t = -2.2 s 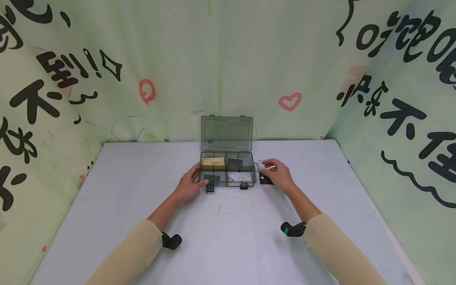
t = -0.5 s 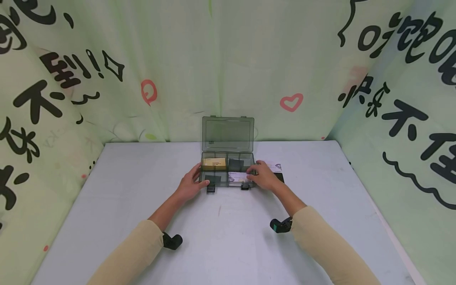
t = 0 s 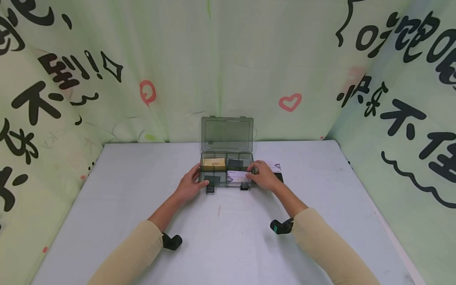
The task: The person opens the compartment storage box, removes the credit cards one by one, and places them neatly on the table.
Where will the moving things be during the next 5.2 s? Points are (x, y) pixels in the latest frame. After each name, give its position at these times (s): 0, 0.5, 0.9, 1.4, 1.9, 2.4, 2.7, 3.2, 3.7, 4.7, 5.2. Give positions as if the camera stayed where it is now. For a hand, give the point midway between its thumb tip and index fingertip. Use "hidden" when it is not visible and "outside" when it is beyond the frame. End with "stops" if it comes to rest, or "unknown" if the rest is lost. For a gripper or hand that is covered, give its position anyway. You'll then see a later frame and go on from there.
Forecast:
light purple credit card: (239, 177) (240, 177) (241, 176) (242, 175) (245, 168) (250, 165) (254, 166) (261, 167) (269, 166) (281, 165) (286, 165)
right hand: (253, 173) (255, 174) (256, 178) (257, 174) (260, 168) (264, 166) (268, 166) (275, 165) (282, 164) (295, 161) (300, 161)

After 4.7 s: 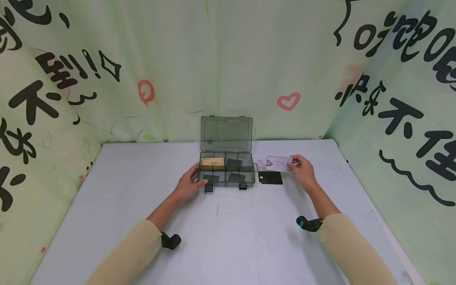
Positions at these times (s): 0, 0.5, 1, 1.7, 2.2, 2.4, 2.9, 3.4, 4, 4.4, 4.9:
light purple credit card: (279, 164) (285, 164) (292, 165) stops
right hand: (293, 160) (299, 160) (306, 162) (305, 165) (301, 166) (299, 166) (298, 163) (288, 160) (273, 159) (262, 158) (255, 158)

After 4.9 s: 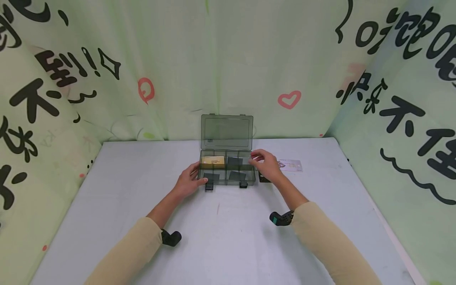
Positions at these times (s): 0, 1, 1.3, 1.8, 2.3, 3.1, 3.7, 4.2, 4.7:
right hand: (255, 157) (241, 156) (237, 156) (231, 156) (229, 156) (227, 157) stops

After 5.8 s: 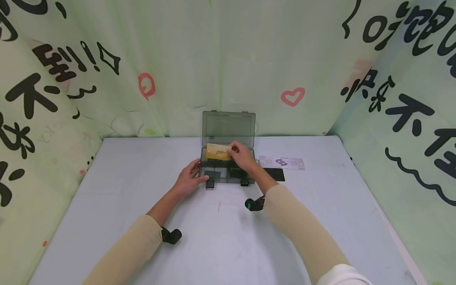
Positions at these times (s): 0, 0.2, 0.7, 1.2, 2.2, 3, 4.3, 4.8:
yellow credit card: (219, 152) (222, 152) (229, 152) (234, 153) (251, 156) (262, 159) (292, 169) (298, 174)
right hand: (234, 150) (237, 151) (244, 150) (249, 150) (265, 153) (277, 156) (307, 167) (313, 170)

